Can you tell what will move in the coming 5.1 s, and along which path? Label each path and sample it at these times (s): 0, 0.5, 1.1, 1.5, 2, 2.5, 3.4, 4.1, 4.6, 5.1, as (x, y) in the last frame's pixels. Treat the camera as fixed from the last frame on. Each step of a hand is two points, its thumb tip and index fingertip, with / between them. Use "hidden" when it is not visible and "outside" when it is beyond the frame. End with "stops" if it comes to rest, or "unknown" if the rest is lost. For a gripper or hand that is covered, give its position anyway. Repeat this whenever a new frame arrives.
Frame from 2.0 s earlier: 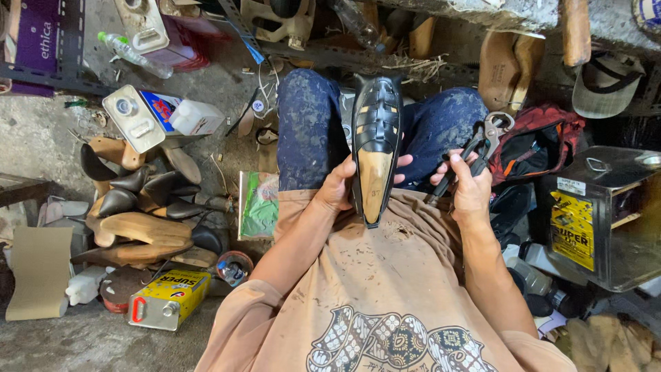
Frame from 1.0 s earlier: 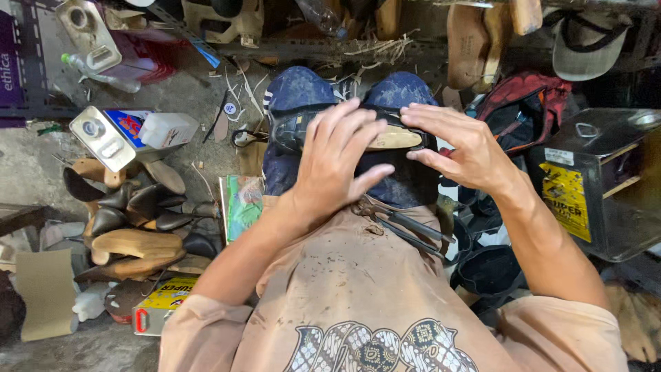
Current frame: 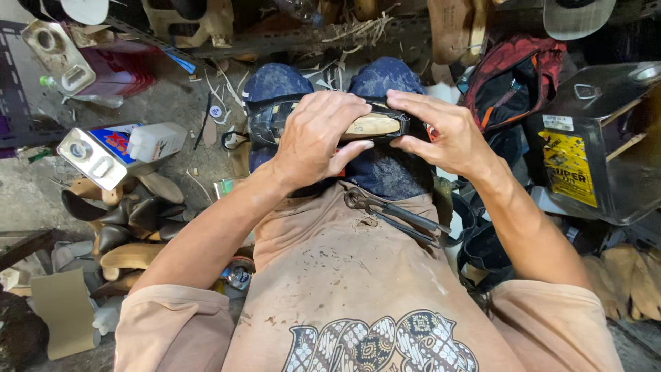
black leather shoe on wooden last: (330, 120) (329, 115) (327, 120) (357, 145) (352, 124) (351, 129) (370, 143) (296, 103) (304, 172) (305, 156)
metal pincers: (393, 214) (393, 214) (393, 214) (393, 214) (394, 210) (417, 211) (438, 189) (446, 194) (416, 210) (404, 199)
left hand: (368, 142)/(369, 110) (368, 140)/(373, 105) (369, 140)/(370, 109) (333, 129)/(350, 81) (376, 161)/(326, 78) (369, 165)/(324, 81) (383, 165)/(352, 104) (183, 98)/(211, 44) (256, 157)/(309, 111) (263, 145)/(312, 103)
right hand: (390, 139)/(391, 105) (381, 135)/(387, 101) (375, 146)/(389, 98) (380, 185)/(445, 85) (407, 225)/(408, 213) (421, 253)/(382, 214) (420, 228)/(410, 206) (445, 197)/(429, 216) (415, 228)/(417, 207) (417, 207)/(416, 187)

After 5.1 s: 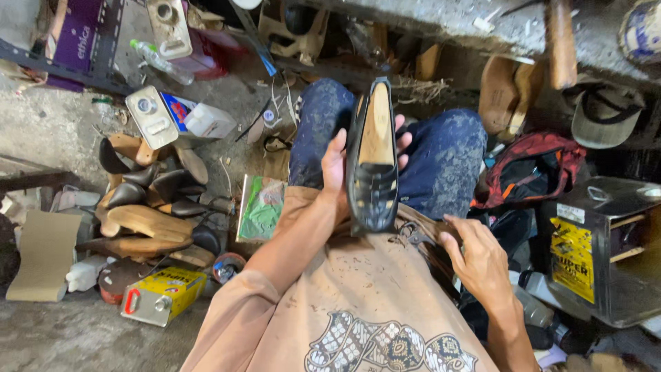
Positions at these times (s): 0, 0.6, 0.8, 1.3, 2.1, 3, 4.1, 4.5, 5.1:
black leather shoe on wooden last: (373, 155) (376, 140) (373, 139) (366, 129) (376, 150) (377, 146) (371, 139) (393, 152) (398, 149)
metal pincers: (426, 246) (426, 246) (426, 246) (426, 246) (426, 246) (426, 246) (426, 246) (433, 251) (437, 123)
left hand: (344, 133)/(392, 114) (346, 118)/(388, 105) (344, 117)/(386, 104) (333, 147)/(391, 118) (353, 165)/(394, 137) (352, 161)/(396, 138) (351, 148)/(390, 131) (367, 189)/(355, 132) (419, 106)/(412, 97)
right hand: (445, 236)/(448, 218) (431, 214)/(426, 224) (430, 212)/(426, 222) (431, 210)/(428, 219) (432, 210)/(427, 221) (430, 209)/(426, 221) (432, 214)/(429, 222) (449, 260)/(451, 252) (416, 124)/(435, 114)

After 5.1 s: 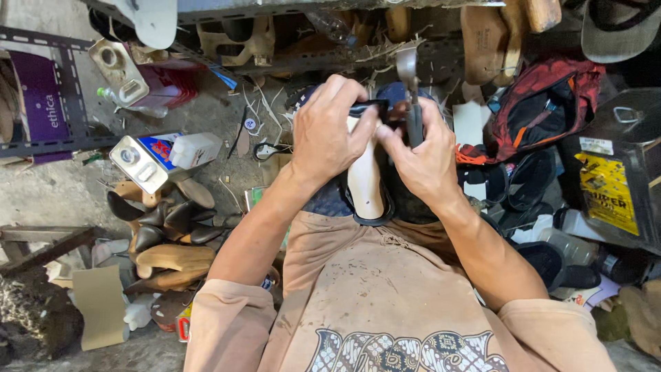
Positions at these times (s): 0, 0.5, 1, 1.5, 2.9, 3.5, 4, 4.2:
black leather shoe on wooden last: (367, 160) (353, 147) (343, 162) (358, 175) (329, 141) (330, 138) stops
metal pincers: (412, 103) (453, 123) (376, 216) (398, 253) (376, 189) (385, 193) (377, 187) (378, 188)
left hand: (375, 109)/(365, 102) (316, 146)/(293, 112) (318, 195)/(308, 172) (338, 218)/(332, 203) (306, 172)/(301, 148) (306, 171)/(303, 148) (300, 168)/(298, 144) (304, 167)/(298, 144)
right hand: (380, 126)/(399, 108) (423, 163)/(428, 124) (368, 244)/(364, 229) (386, 273)/(379, 276) (364, 207)/(372, 206) (380, 219)/(384, 208) (369, 208)/(371, 194) (367, 202)/(370, 188)

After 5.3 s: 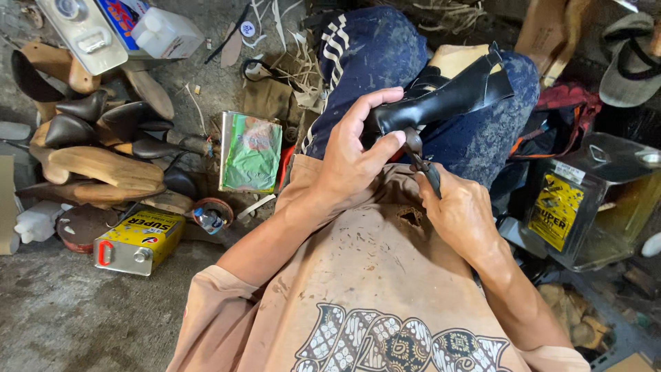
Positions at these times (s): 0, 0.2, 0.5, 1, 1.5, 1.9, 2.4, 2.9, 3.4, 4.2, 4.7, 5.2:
black leather shoe on wooden last: (439, 91) (442, 93) (442, 94) (444, 96) (436, 102) (437, 99) (425, 106) (445, 111) (454, 111) (455, 117) (455, 109) (451, 109)
metal pincers: (423, 167) (423, 166) (429, 167) (436, 141) (424, 130) (440, 138) (452, 157) (424, 161) (439, 165) (439, 169) (437, 153) (431, 166)
left hand: (401, 135)/(400, 95) (403, 133)/(402, 100) (399, 110)/(398, 81) (391, 117)/(406, 72) (390, 121)/(397, 68) (386, 116)/(396, 59) (383, 139)/(395, 70) (390, 119)/(398, 95) (404, 126)/(410, 98) (400, 144)/(411, 116) (403, 122)/(410, 97) (411, 138)/(414, 108)
right hand: (424, 177)/(423, 182) (425, 177)/(423, 182) (429, 188)/(436, 191) (435, 167)/(450, 129) (430, 151)/(430, 119) (435, 160)/(455, 140) (440, 173)/(431, 163) (425, 174)/(412, 154) (449, 190)/(458, 158) (449, 186)/(449, 172) (447, 168)/(449, 145) (435, 182)/(449, 175)

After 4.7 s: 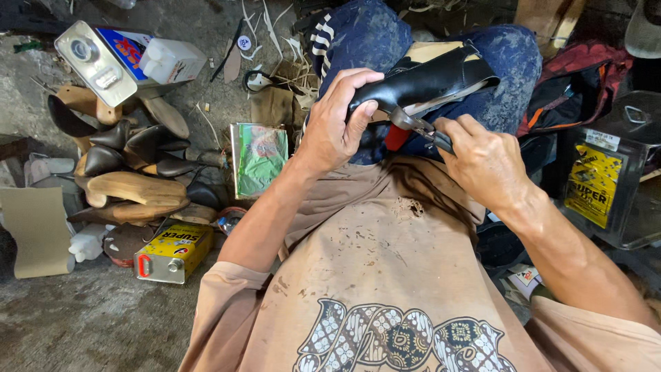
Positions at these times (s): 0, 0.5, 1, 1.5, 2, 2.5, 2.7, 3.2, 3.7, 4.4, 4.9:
black leather shoe on wooden last: (423, 83) (422, 83) (434, 84) (433, 82) (428, 89) (437, 90) (436, 88) (432, 87) (439, 87) (433, 93) (429, 90)
metal pincers: (429, 132) (425, 147) (427, 136) (425, 132) (423, 154) (423, 140) (429, 131) (430, 170) (428, 139) (424, 153) (438, 176)
left hand: (370, 104)/(379, 77) (385, 119)/(385, 88) (380, 105)/(381, 78) (379, 96)/(379, 71) (392, 121)/(387, 89) (388, 100)/(383, 77) (385, 96)/(378, 70) (378, 90)/(371, 73) (386, 105)/(377, 67) (389, 121)/(380, 90) (395, 118)/(382, 84)
right hand: (442, 147)/(439, 123) (432, 164)/(445, 154) (430, 151)/(425, 141) (429, 141)/(432, 127) (422, 163)/(432, 154) (425, 156)/(421, 137) (428, 143)/(438, 128) (427, 184)/(429, 177) (436, 153)/(441, 131) (419, 164)/(429, 155) (439, 188)/(449, 192)

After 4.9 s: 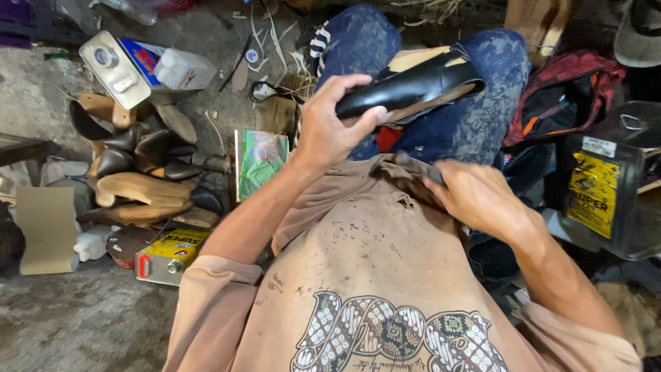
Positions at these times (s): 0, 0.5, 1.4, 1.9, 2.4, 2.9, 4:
black leather shoe on wooden last: (411, 85) (410, 124) (411, 114) (407, 119) (406, 122) (389, 112) (387, 116)
metal pincers: (426, 170) (434, 205) stops
wooden-handled hammer: hidden hidden (452, 139) (422, 134) (396, 134) (492, 105) (436, 108)
left hand: (382, 112)/(368, 80) (381, 107)/(369, 92) (374, 121)/(371, 85) (376, 118)/(370, 87) (376, 122)/(366, 85) (363, 138)/(368, 100) (363, 143)/(369, 108)

